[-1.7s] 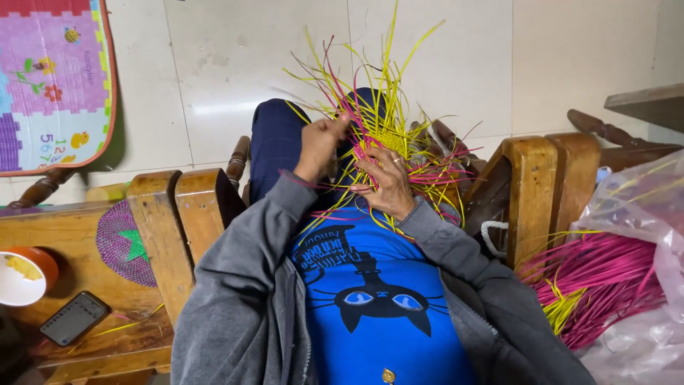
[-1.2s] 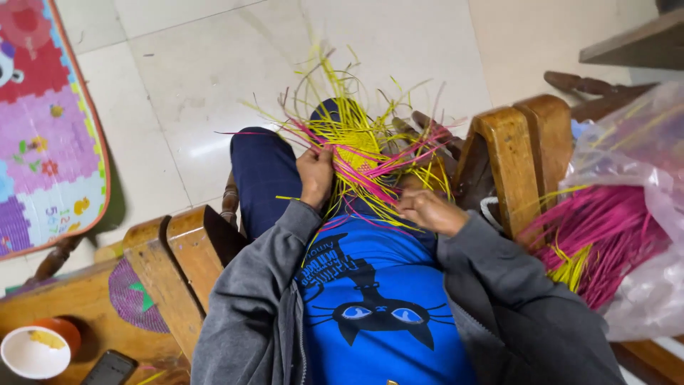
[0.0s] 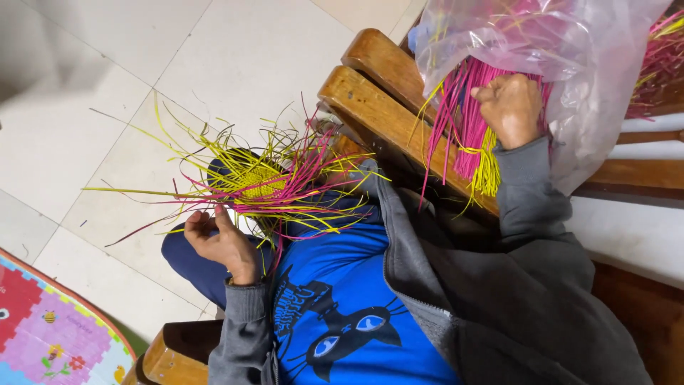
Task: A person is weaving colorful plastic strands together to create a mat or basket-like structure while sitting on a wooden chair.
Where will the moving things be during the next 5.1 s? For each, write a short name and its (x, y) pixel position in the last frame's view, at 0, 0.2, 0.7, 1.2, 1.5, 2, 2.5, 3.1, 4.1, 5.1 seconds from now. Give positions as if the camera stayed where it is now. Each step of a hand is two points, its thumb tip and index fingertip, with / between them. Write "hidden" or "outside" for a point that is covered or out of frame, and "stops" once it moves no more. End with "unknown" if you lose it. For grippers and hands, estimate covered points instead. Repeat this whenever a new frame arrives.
yellow and pink woven piece: (260, 184) (259, 185) (255, 188) (267, 190) (254, 186) (237, 196) (234, 206) (244, 204) (244, 204) (259, 193)
single pink plastic strand: hidden hidden (401, 152) (240, 160) (209, 198) (211, 246) (213, 204) (16, 210) (163, 223) hidden
left hand: (216, 209)/(201, 215) (216, 210)/(202, 216) (245, 216)/(251, 216) (264, 234)/(259, 233) (237, 242)/(239, 232) (228, 274)/(225, 264) (213, 292)/(219, 279) (65, 357)/(69, 349) (94, 346)/(107, 334) (244, 200)/(251, 202)
right hand: (487, 89)/(490, 111) (491, 81)/(490, 98) (402, 136)/(404, 137) (250, 226)/(252, 222) (229, 237)/(233, 234) (216, 261)/(206, 271) (211, 136)/(209, 143) (225, 106)/(216, 106) (225, 148)/(223, 154) (235, 209)/(223, 213)

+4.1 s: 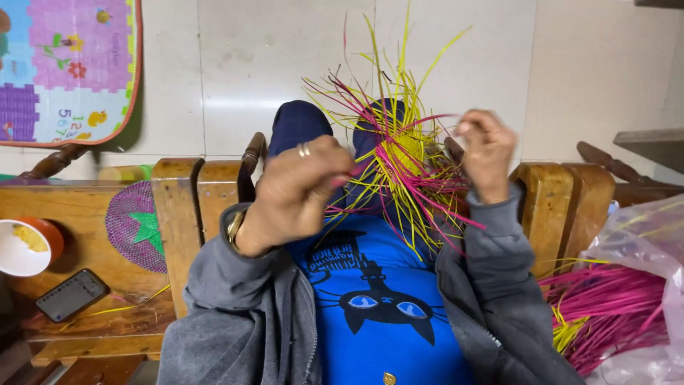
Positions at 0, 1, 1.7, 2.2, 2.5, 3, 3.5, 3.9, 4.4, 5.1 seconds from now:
left hand: (344, 169)/(356, 170) (369, 143)/(370, 149) (378, 140)/(377, 145) (368, 144)/(370, 148) (367, 138)/(365, 145) (377, 135)/(380, 142) (373, 138)/(365, 146) (377, 128)/(382, 121) (374, 143)/(376, 138) (372, 152)/(375, 155)
right hand: (466, 121)/(459, 123) (383, 150)/(376, 143) (389, 139)/(391, 141) (378, 151)/(377, 152) (368, 158)/(361, 148) (453, 137)/(459, 123) (391, 148)/(385, 144) (393, 150)/(388, 148) stops

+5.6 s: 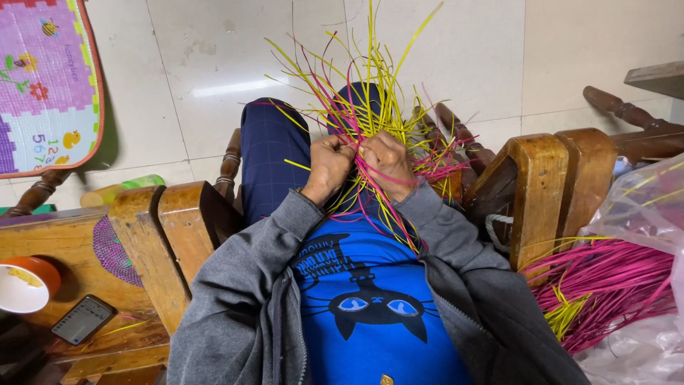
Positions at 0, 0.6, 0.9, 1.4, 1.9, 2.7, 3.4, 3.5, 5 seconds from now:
yellow and pink woven piece: (381, 139) (383, 143) (381, 150) (381, 157) (377, 151) (372, 150) (373, 150) (375, 150) (382, 144)
right hand: (363, 143)/(362, 145) (365, 157)/(358, 156) (370, 142)/(369, 146) (366, 139)/(356, 150) (360, 152)/(353, 142) (354, 147)/(342, 142) (349, 138)/(341, 136) (347, 140)/(343, 135) (351, 170)/(359, 169)

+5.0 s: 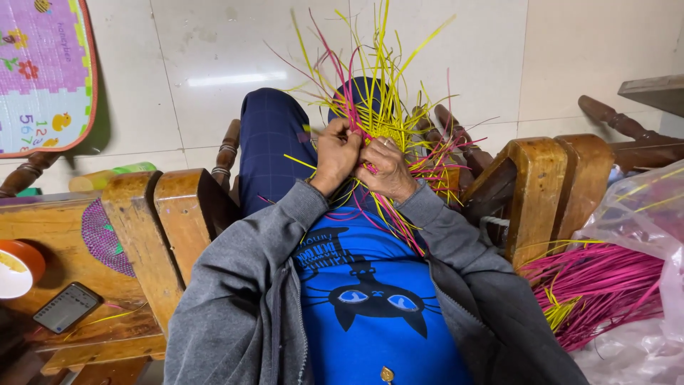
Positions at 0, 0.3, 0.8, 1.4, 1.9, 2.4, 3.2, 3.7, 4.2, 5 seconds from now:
yellow and pink woven piece: (385, 139) (382, 138) (383, 139) (385, 144) (374, 149) (375, 154) (383, 145) stops
left hand: (355, 134)/(357, 128) (340, 113)/(338, 111) (339, 131)/(339, 135) (353, 139)/(354, 143) (357, 144)/(356, 144) (362, 144)/(358, 146) (358, 135)/(340, 154) (343, 130)/(332, 127) (545, 359)/(524, 343) outside
right hand: (353, 164)/(362, 163) (349, 167)/(361, 164) (346, 169)/(360, 164) (353, 166)/(358, 158) (341, 133)/(340, 137) (324, 106)/(319, 103) (682, 316)/(683, 309) (629, 285)/(612, 293) (624, 283)/(613, 277) (644, 281)/(639, 286)

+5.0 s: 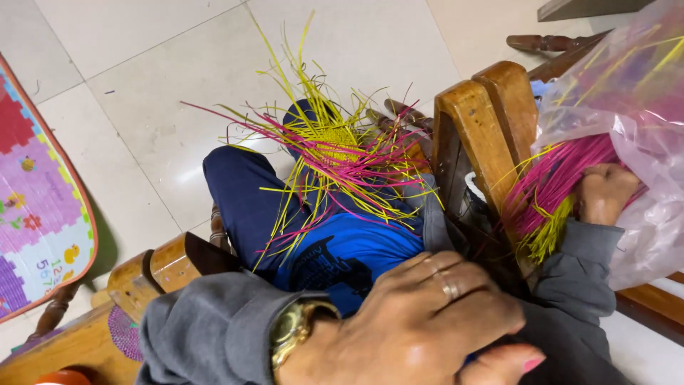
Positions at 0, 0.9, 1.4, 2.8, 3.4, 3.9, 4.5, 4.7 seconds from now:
single pink plastic strand: hidden hidden (620, 193) (336, 177) (211, 173) (187, 61) (261, 141) (276, 128)
left hand: (543, 351)/(513, 326) (386, 222)/(367, 228) (374, 208)/(361, 220) (323, 214)/(334, 223) (206, 225)/(224, 230) (274, 113)/(282, 110) (161, 225)/(190, 217) (211, 205)/(235, 196)
right hand: (614, 162)/(610, 168) (578, 154)/(585, 162) (596, 153)/(605, 159) (347, 152)/(348, 153) (444, 10)/(431, 9) (296, 119)/(294, 118) (336, 78)/(335, 76) (328, 73)/(311, 81)

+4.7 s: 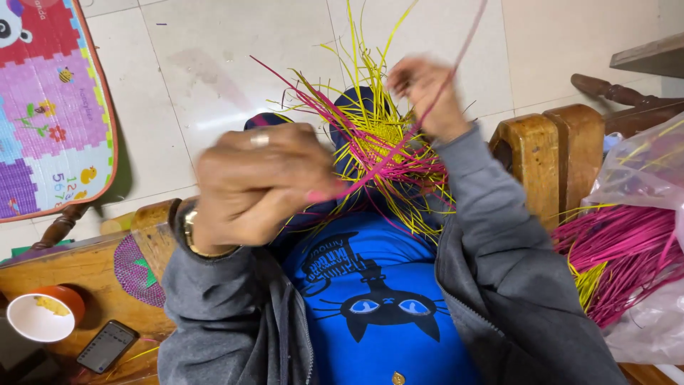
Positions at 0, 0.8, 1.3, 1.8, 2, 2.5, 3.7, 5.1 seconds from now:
left hand: (322, 192)/(338, 186) (348, 143)/(348, 146) (341, 150)/(343, 151) (343, 148)/(347, 147) (344, 150)/(345, 149) (341, 145)/(345, 152) (343, 140)/(347, 144) (346, 147)/(347, 144)
right hand: (417, 71)/(395, 74) (361, 163)/(352, 167) (354, 154)/(356, 159) (356, 151)/(348, 151) (345, 141)/(338, 143) (352, 162)/(358, 164) (395, 135)/(389, 136) (361, 148)/(360, 147)

